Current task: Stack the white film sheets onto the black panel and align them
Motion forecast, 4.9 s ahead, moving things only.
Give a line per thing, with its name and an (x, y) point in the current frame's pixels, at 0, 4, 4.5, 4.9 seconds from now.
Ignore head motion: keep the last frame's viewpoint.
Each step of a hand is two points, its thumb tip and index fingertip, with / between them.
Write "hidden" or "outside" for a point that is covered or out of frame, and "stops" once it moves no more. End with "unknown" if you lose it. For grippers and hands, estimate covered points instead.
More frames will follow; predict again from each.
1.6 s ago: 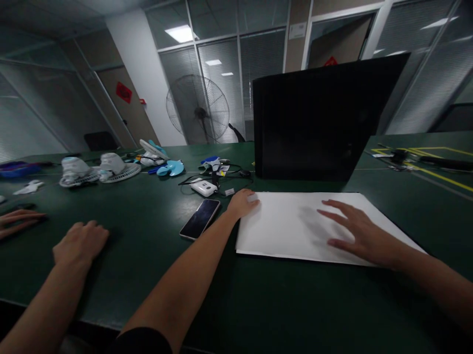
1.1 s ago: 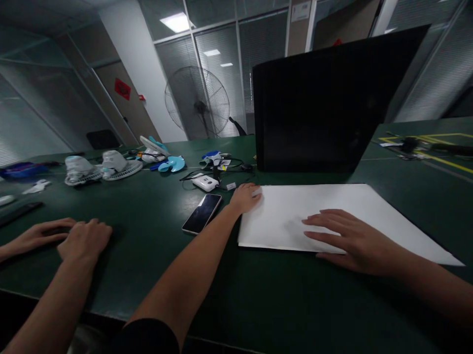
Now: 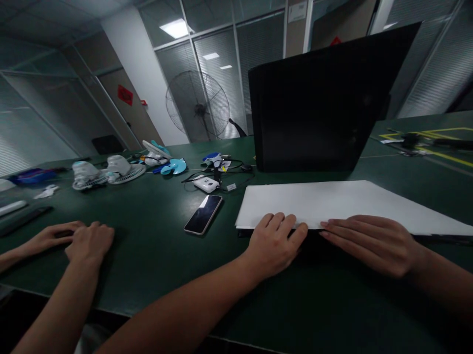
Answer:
translucent white film sheet: (329, 206) (455, 176) outside outside
left hand: (300, 242)/(303, 225) (278, 228)/(277, 210) stops
right hand: (344, 244)/(327, 238) (434, 201)/(448, 202) (424, 196)/(449, 195) (439, 194)/(461, 199)

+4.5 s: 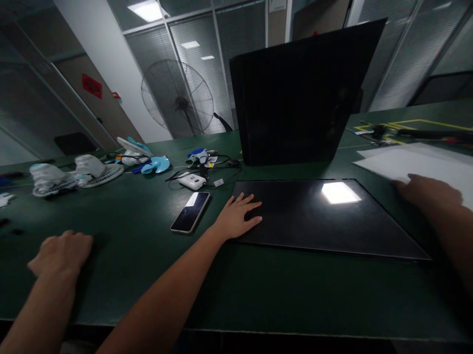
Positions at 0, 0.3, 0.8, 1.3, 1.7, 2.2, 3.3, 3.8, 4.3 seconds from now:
translucent white film sheet: (429, 168) (445, 169) (325, 195) (301, 207) (309, 212) stops
translucent white film sheet: hidden hidden (425, 173) (425, 173) (425, 173) (425, 173) hidden (384, 146) (304, 201)
left hand: (262, 219)/(262, 204) (262, 219)/(261, 204) (238, 192)/(240, 186) (234, 190)/(240, 191) (245, 211)/(244, 204) (249, 211)/(246, 199) stops
right hand: (389, 180)/(408, 178) (401, 178)/(417, 181) (306, 219)/(310, 213) (296, 239)/(307, 225) (324, 187)/(331, 183) (396, 178)/(406, 177) unknown

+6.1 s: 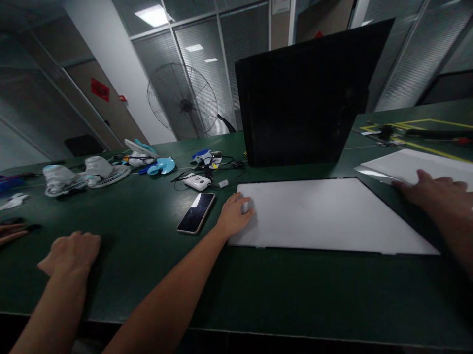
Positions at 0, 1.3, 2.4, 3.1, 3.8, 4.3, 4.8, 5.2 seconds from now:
glossy clear film sheet: (429, 171) (312, 213) (310, 215) (310, 215) hidden hidden hidden hidden
opaque white film sheet: hidden (417, 169) (417, 169) (393, 199) (318, 214) stops
left hand: (252, 211)/(249, 200) (243, 200)/(242, 193) (250, 205)/(248, 198) (246, 206)/(246, 200) (243, 206)/(244, 196) (249, 207)/(246, 196) stops
right hand: (394, 179)/(422, 175) (287, 253)/(277, 226) (402, 178)/(425, 174) (334, 191)/(338, 190) (293, 253)/(275, 236) (291, 253)/(272, 226) (295, 259)/(273, 228) (295, 254)/(276, 231)

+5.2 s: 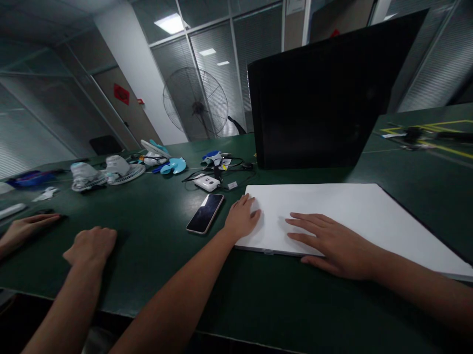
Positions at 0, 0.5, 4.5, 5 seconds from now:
left hand: (259, 211)/(256, 200) (259, 212)/(256, 201) (307, 297)/(325, 269) (289, 265)/(296, 230)
right hand: (307, 264)/(287, 238) (308, 259)/(297, 249) unknown

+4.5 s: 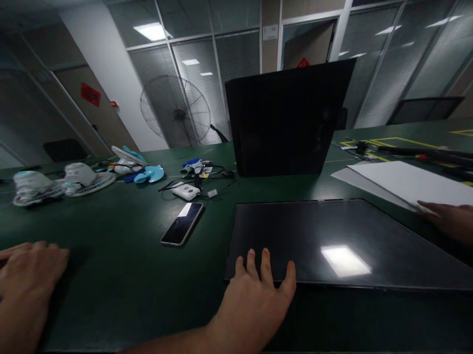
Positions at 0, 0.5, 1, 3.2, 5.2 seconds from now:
translucent white film sheet: hidden hidden hidden (390, 181) (389, 195)
glossy clear film sheet: hidden hidden (377, 190) hidden (299, 230)
left hand: (276, 296)/(291, 267) (261, 267)/(269, 233) (238, 225)/(240, 208) (238, 228)/(235, 211) (239, 228)/(232, 212)

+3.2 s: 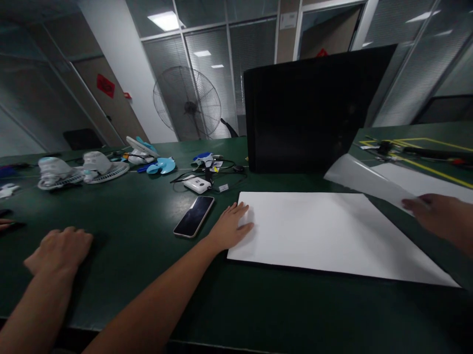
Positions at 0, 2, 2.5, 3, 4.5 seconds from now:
translucent white film sheet: hidden hidden (437, 200) (437, 200) (455, 212)
translucent white film sheet: (436, 185) (431, 201) (321, 229) (320, 230) (317, 231)

